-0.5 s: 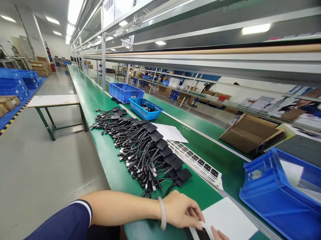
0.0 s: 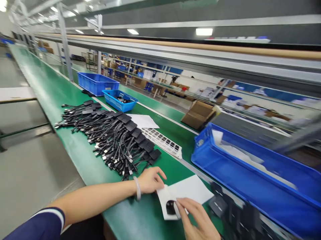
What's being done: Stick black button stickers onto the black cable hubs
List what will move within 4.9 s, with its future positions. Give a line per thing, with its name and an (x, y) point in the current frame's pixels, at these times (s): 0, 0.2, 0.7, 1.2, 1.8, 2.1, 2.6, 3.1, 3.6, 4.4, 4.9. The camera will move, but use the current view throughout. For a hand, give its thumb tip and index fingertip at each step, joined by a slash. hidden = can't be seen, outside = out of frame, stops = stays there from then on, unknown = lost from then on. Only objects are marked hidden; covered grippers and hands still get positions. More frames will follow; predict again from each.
nearly empty white sticker backing sheet: (185, 195) (178, 192) (178, 192) (178, 192) (178, 192) (178, 192) (178, 192) (178, 192) (178, 192) (169, 186) (262, 153)
black button sticker: (171, 207) (192, 200) (189, 201) (190, 207) (183, 206) (184, 207) (183, 207) (179, 197) (177, 195) hidden hidden
black cable hub: (155, 155) (154, 154) (165, 156) (173, 191) (180, 208) (180, 208) (180, 209) (176, 199) (174, 197) hidden hidden
left hand: (166, 187)/(164, 179) (158, 173)/(161, 165) (160, 159)/(163, 150) (176, 200)/(174, 194) (185, 224)/(181, 205) (185, 221)/(181, 207) (185, 222)/(179, 210) (176, 202)/(176, 199) (181, 206)/(173, 196) (172, 205)/(176, 197) (175, 234)/(184, 239)
right hand: (179, 203)/(177, 198) (206, 204)/(198, 199) (200, 206)/(198, 203) (195, 199)/(194, 202) (185, 200)/(185, 199) (185, 201)/(185, 200) (185, 202)/(186, 201) (166, 207)/(177, 185) unknown

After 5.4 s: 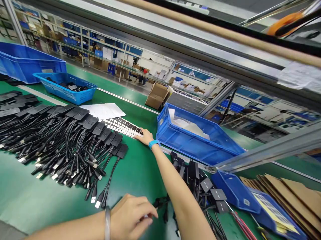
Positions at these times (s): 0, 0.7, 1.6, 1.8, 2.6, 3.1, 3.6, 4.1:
white sheet of black stickers: (126, 127) (146, 140) outside outside (86, 233) (89, 226) outside outside
left hand: (147, 220)/(156, 218) (137, 165)/(145, 175) outside outside outside outside outside outside
right hand: (134, 136)/(138, 129) (155, 147)/(151, 148) outside outside outside outside outside outside

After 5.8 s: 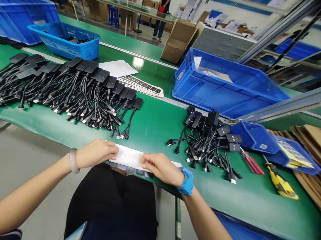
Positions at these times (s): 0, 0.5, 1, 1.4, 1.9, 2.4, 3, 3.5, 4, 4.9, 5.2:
white sheet of black stickers: (132, 159) (132, 157) (140, 161) (140, 161) (136, 161) (136, 147) (149, 122) (153, 115) stops
black button sticker: hidden hidden hidden hidden hidden hidden (260, 139) (201, 120) (186, 113) (179, 127) (165, 134)
black cable hub: (138, 103) (138, 103) (138, 103) (138, 103) (138, 103) (138, 103) (138, 103) (142, 104) (142, 109) (158, 132) (161, 135)
left hand: (117, 154)/(112, 158) (113, 152)/(115, 156) (130, 154)/(125, 154) (124, 153)/(119, 156) (112, 152)/(112, 150) (107, 143)/(106, 127) (132, 129)/(126, 114) (141, 110)/(139, 106) (138, 113)/(141, 108) (163, 145)/(162, 131) (164, 147)/(163, 130)
right hand: (144, 164)/(143, 168) (144, 163)/(143, 167) (148, 165)/(149, 167) (158, 168)/(160, 170) (172, 168)/(171, 169) (189, 156)/(190, 156) (267, 148)/(266, 150) (223, 117)/(218, 120) (199, 114)/(199, 115) (191, 119)/(187, 122) (170, 124)/(171, 127)

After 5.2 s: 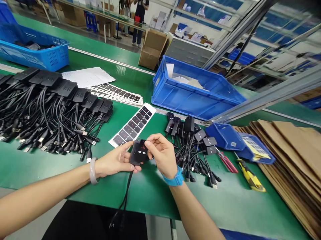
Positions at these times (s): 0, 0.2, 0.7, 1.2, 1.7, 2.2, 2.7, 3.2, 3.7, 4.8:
black button sticker: (141, 151) (139, 152) (138, 153) (138, 154) (138, 154) (133, 150) (133, 147) (149, 159) (165, 143) hidden
black cable hub: (136, 154) (137, 154) (137, 154) (137, 155) (137, 155) (132, 151) (133, 149) (148, 160) (164, 144) hidden
left hand: (140, 169)/(141, 145) (140, 168)/(141, 145) (139, 168)/(140, 144) (139, 166)/(141, 143) (139, 167)/(141, 143) (133, 151)/(138, 142) (136, 154)/(137, 143) (134, 156)/(140, 146) (131, 149)/(131, 140) (102, 120)/(104, 116)
right hand: (145, 141)/(147, 142) (141, 143)/(144, 144) (142, 144)/(144, 145) (141, 146)/(143, 143) (140, 145)/(143, 143) (126, 166)/(132, 134) (134, 154)/(131, 135) (144, 172)/(140, 142) (164, 153)/(161, 130) (162, 117)/(162, 117)

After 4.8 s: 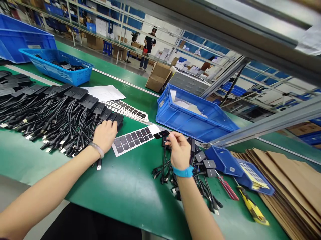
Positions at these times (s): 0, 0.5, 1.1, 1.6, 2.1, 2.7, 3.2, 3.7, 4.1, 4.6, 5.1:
black button sticker: (161, 134) (161, 151) (149, 158) (143, 161) (143, 163) (142, 161) (138, 154) (147, 158) (167, 142) hidden hidden
black cable hub: (116, 120) (119, 105) (139, 157) (142, 162) (142, 163) (142, 162) (138, 155) (146, 158) (167, 143) hidden hidden
black button sticker: hidden hidden hidden hidden hidden hidden hidden hidden hidden (151, 134) (160, 132)
black cable hub: hidden hidden (108, 133) (108, 133) (108, 133) (108, 133) (108, 133) (108, 133) (108, 133) (108, 133) (114, 131)
left hand: (115, 131)/(116, 127) (118, 126)/(118, 113) (145, 167)/(144, 156) (145, 175)/(147, 160) (146, 172)/(148, 159) (144, 169)/(146, 158) (142, 161)/(140, 155) (140, 162)/(143, 158) (133, 165)/(139, 159) (131, 166)/(138, 159) (119, 136)/(114, 134)
right hand: (168, 135)/(168, 135) (170, 146)/(169, 148) (154, 150)/(154, 153) (147, 155)/(148, 154) (147, 155)/(148, 156) (143, 158)/(151, 147) (140, 160)/(139, 148) (145, 158)/(141, 149) (171, 146)/(168, 144) (148, 128)/(148, 128) (169, 130)/(168, 132)

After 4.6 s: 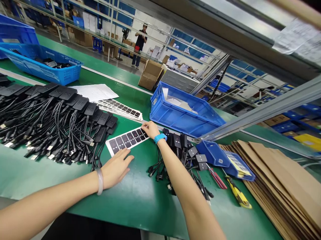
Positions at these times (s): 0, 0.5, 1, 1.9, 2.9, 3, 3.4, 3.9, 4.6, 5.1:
black button sticker: (145, 133) (154, 130) (148, 143) (137, 158) (138, 159) (138, 159) (132, 150) (132, 149) hidden hidden
black cable hub: (100, 134) (107, 132) (115, 130) (136, 159) (137, 160) (137, 160) (132, 152) (132, 150) hidden hidden
black button sticker: hidden hidden hidden hidden hidden hidden hidden hidden (139, 132) (149, 122)
left hand: (127, 167)/(133, 158) (112, 136)/(107, 135) (116, 137)/(112, 133) (140, 167)/(139, 155) (140, 168)/(139, 154) (139, 168)/(139, 155) (132, 152)/(133, 148) (133, 149)/(132, 145) (133, 169)/(136, 156) (130, 158)/(135, 148)
right hand: (142, 126)/(142, 127) (162, 128)/(161, 130) (156, 140)/(155, 140) (142, 149)/(142, 150) (142, 151)/(144, 144) (142, 151)/(145, 144) (129, 161)/(132, 142) (127, 159)/(132, 141) (144, 131)/(140, 129) (154, 121)/(153, 122)

